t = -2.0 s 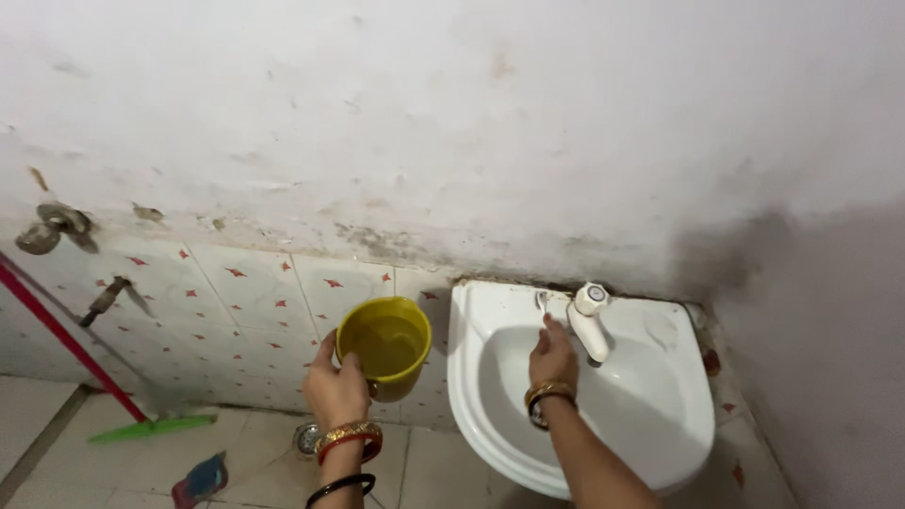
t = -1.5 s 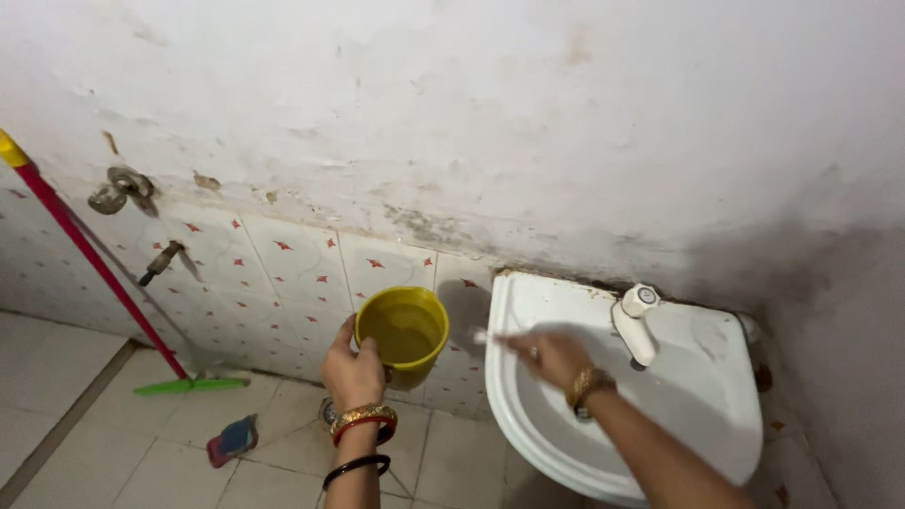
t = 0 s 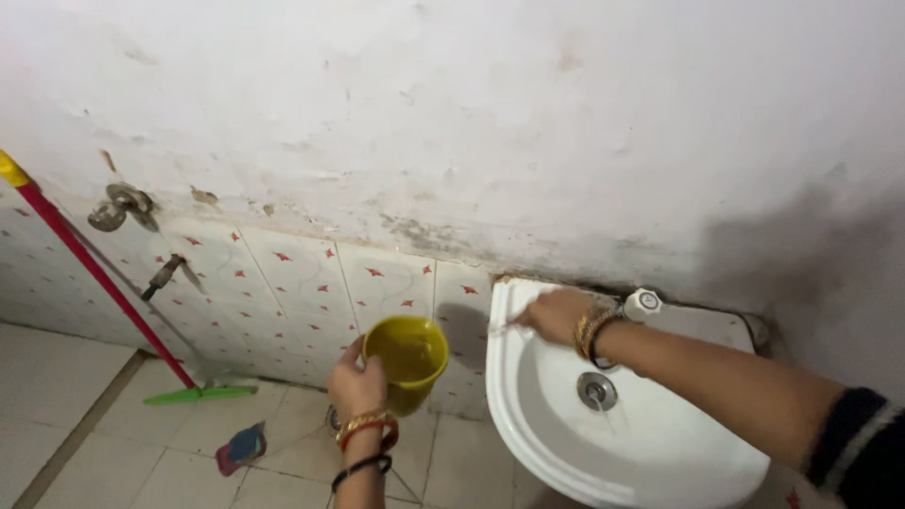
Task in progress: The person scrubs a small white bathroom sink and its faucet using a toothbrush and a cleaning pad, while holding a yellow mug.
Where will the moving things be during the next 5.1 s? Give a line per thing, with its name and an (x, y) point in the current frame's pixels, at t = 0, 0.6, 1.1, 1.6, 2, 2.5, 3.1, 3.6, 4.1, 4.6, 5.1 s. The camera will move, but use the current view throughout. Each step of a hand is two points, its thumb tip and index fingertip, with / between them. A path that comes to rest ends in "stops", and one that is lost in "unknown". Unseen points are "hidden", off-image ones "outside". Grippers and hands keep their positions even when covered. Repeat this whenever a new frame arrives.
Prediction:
yellow plastic mug: (406, 361) (376, 398) (371, 414) (354, 434) (369, 440) (368, 416) (385, 367) (402, 360) (387, 358) (422, 352) (549, 371)
white toothbrush: (523, 322) (534, 311) (522, 350) (572, 425) (533, 348) (559, 336) (588, 336) (600, 344) (610, 350) (685, 421) (694, 376)
left hand: (372, 359)/(362, 339) (343, 404)/(331, 380) (335, 420)/(323, 396) (317, 447)/(300, 418) (327, 455)/(311, 425) (324, 430)/(310, 402) (341, 372)/(325, 342) (361, 361)/(350, 332) (345, 360)/(336, 331) (382, 348)/(370, 318) (511, 363)/(502, 333)
right hand: (528, 312)/(517, 314) (533, 318)/(511, 315) (515, 354)/(513, 353) (573, 443)/(550, 428) (530, 353)/(519, 332) (553, 337)/(547, 323) (573, 338)/(577, 320) (586, 348)/(587, 330) (598, 347)/(597, 329) (691, 438)/(670, 421) (676, 385)/(678, 366)

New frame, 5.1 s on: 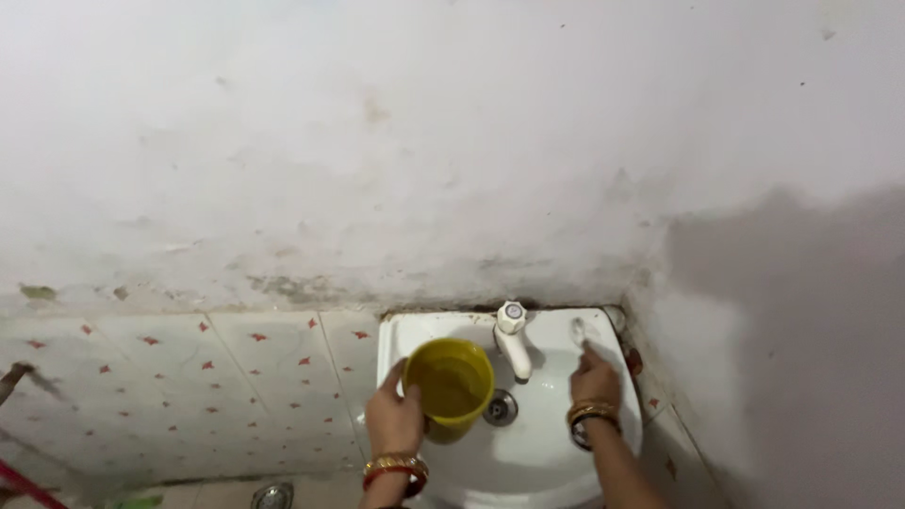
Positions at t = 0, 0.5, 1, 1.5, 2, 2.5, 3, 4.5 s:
yellow plastic mug: (448, 386) (484, 403) (487, 403) stops
white toothbrush: (588, 353) (585, 355) (589, 347) (560, 347) (604, 354) (592, 360) (618, 372) (613, 358)
left hand: (414, 386)/(403, 360) (455, 401)/(450, 371) (459, 401)/(456, 374) (480, 360)/(462, 345) (522, 341)/(493, 301) (522, 338)/(501, 301) (521, 337)/(498, 299) (531, 337)/(511, 308)
right hand: (575, 366)/(574, 348) (575, 360)/(571, 346) (590, 364)/(579, 345) (567, 350)/(551, 333) (606, 355)/(594, 337) (612, 359)/(603, 335) (619, 376)/(611, 362) (609, 359)/(601, 342)

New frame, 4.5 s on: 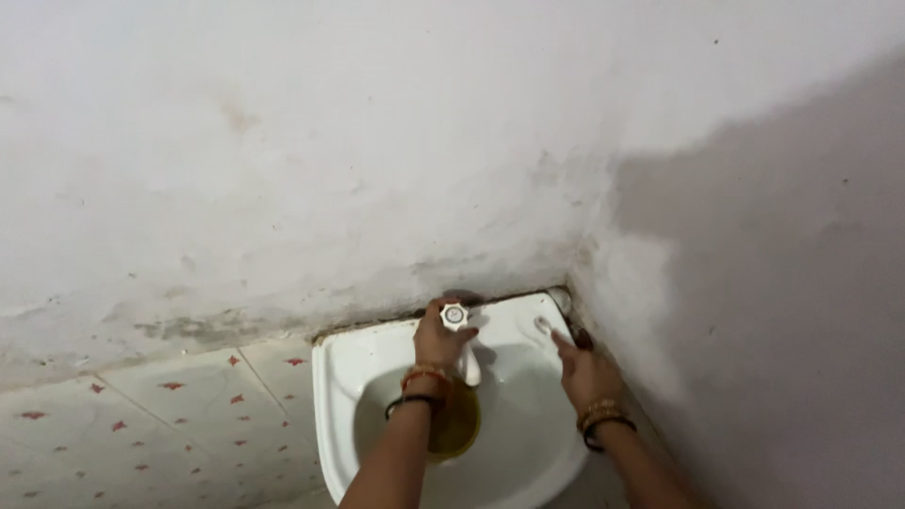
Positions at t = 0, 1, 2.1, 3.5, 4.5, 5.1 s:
white toothbrush: (563, 346) (487, 320) (514, 330) (509, 331) (508, 331) (538, 359)
left hand: (475, 335)/(452, 306) (477, 315)/(463, 299) (487, 375)/(455, 353) (487, 374)/(449, 339) (487, 381)/(447, 344) (487, 377)/(459, 347)
right hand: (558, 349)/(549, 331) (494, 332)/(477, 305) (497, 341)/(472, 337) (492, 340)/(482, 332) (481, 337)/(475, 332) (510, 351)/(510, 347)

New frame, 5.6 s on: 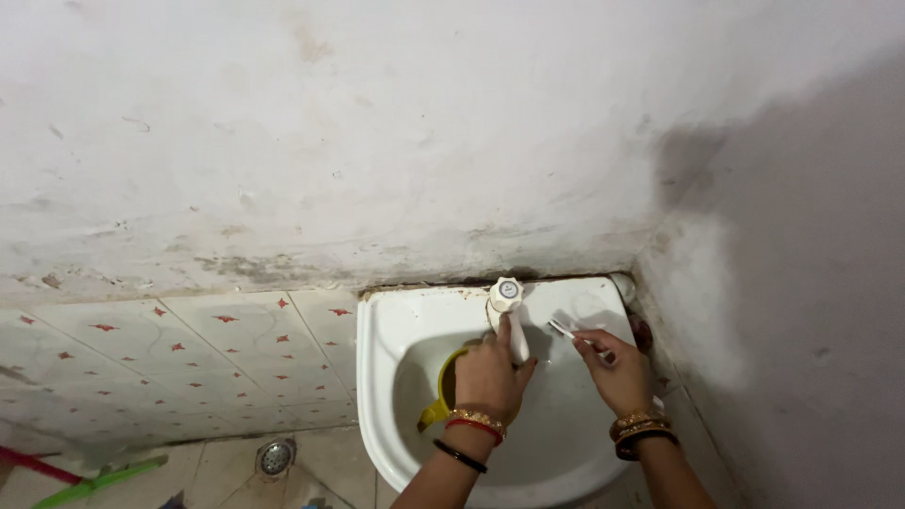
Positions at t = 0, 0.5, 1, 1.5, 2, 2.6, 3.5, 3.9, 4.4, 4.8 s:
white toothbrush: (601, 359) (594, 348) (561, 336) (570, 324) (571, 304) (567, 300) (568, 317) (589, 353) (585, 354) (581, 353)
left hand: (535, 364)/(501, 313) (536, 362)/(505, 314) (538, 362)/(494, 328) (535, 358)/(495, 328) (535, 357)/(510, 344) (532, 359)/(504, 338) (535, 365)/(515, 335) (494, 346)/(521, 341) (499, 334)/(519, 337) (499, 338)/(518, 340)
right hand: (577, 341)/(579, 334) (572, 336)/(567, 325) (550, 333)/(532, 314) (547, 325)/(534, 310) (552, 314)/(534, 304) (543, 310)/(533, 305) (546, 328)/(525, 320) (560, 365)/(543, 358) (553, 364)/(541, 355) (553, 369)/(543, 361)

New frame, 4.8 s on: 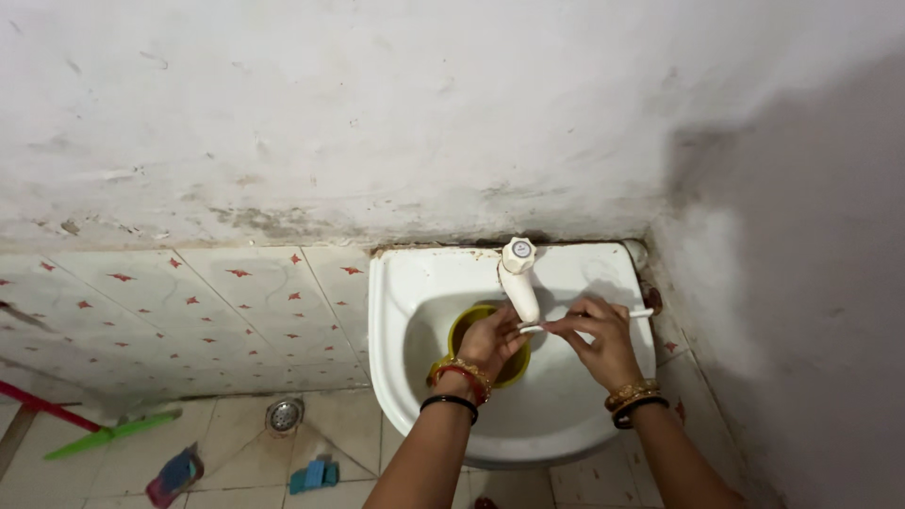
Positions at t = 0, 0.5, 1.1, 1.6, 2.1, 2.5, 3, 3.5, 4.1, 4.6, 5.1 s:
white toothbrush: (585, 321) (582, 297) (592, 269) (574, 301) (559, 285) (562, 295) (551, 274) (515, 320) (483, 305) (480, 300) (471, 326)
left hand: (503, 306)/(523, 309) (506, 306)/(522, 304) (489, 295)/(507, 294) (498, 298)/(507, 309) (479, 298)/(494, 293) (521, 322)/(520, 316) (531, 320)/(524, 320) (489, 309)/(508, 326) (489, 305)/(488, 305) (500, 311)/(496, 315) (487, 320)/(483, 320)
right hand: (557, 336)/(547, 328) (553, 294)/(546, 281) (549, 271)/(545, 273) (540, 300)/(531, 293) (529, 288)/(516, 287) (540, 296)/(534, 297) (538, 290)/(526, 290) (520, 338)/(503, 309) (543, 337)/(533, 328) (539, 292)/(516, 244) (537, 299)/(512, 238)

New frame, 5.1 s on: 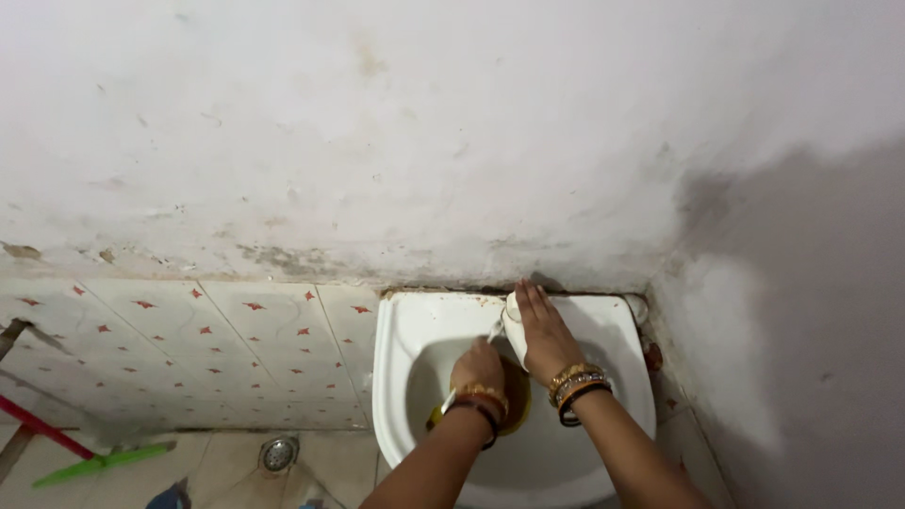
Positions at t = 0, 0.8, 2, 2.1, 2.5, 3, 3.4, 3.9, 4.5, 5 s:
white toothbrush: (475, 363) (468, 339) (431, 307) (447, 306) (447, 302) (449, 310) (367, 340) (520, 364) (558, 347) (567, 326)
left hand: (490, 358)/(487, 358) (487, 323)/(481, 330) (464, 299)/(447, 289) (477, 299)/(463, 295) (473, 297)/(457, 287) (486, 301)/(463, 303) (403, 307)/(407, 321) (494, 352)/(501, 349) (536, 360)/(507, 336) (543, 357)/(501, 320)
right hand: (540, 339)/(519, 279) (550, 340)/(519, 282) (547, 338)/(519, 282) (543, 333)/(514, 281) (540, 332)/(513, 282) (539, 330)/(514, 281) (525, 335)/(517, 282) (521, 370)/(512, 334) (563, 347)/(534, 330) (568, 332)/(543, 310)

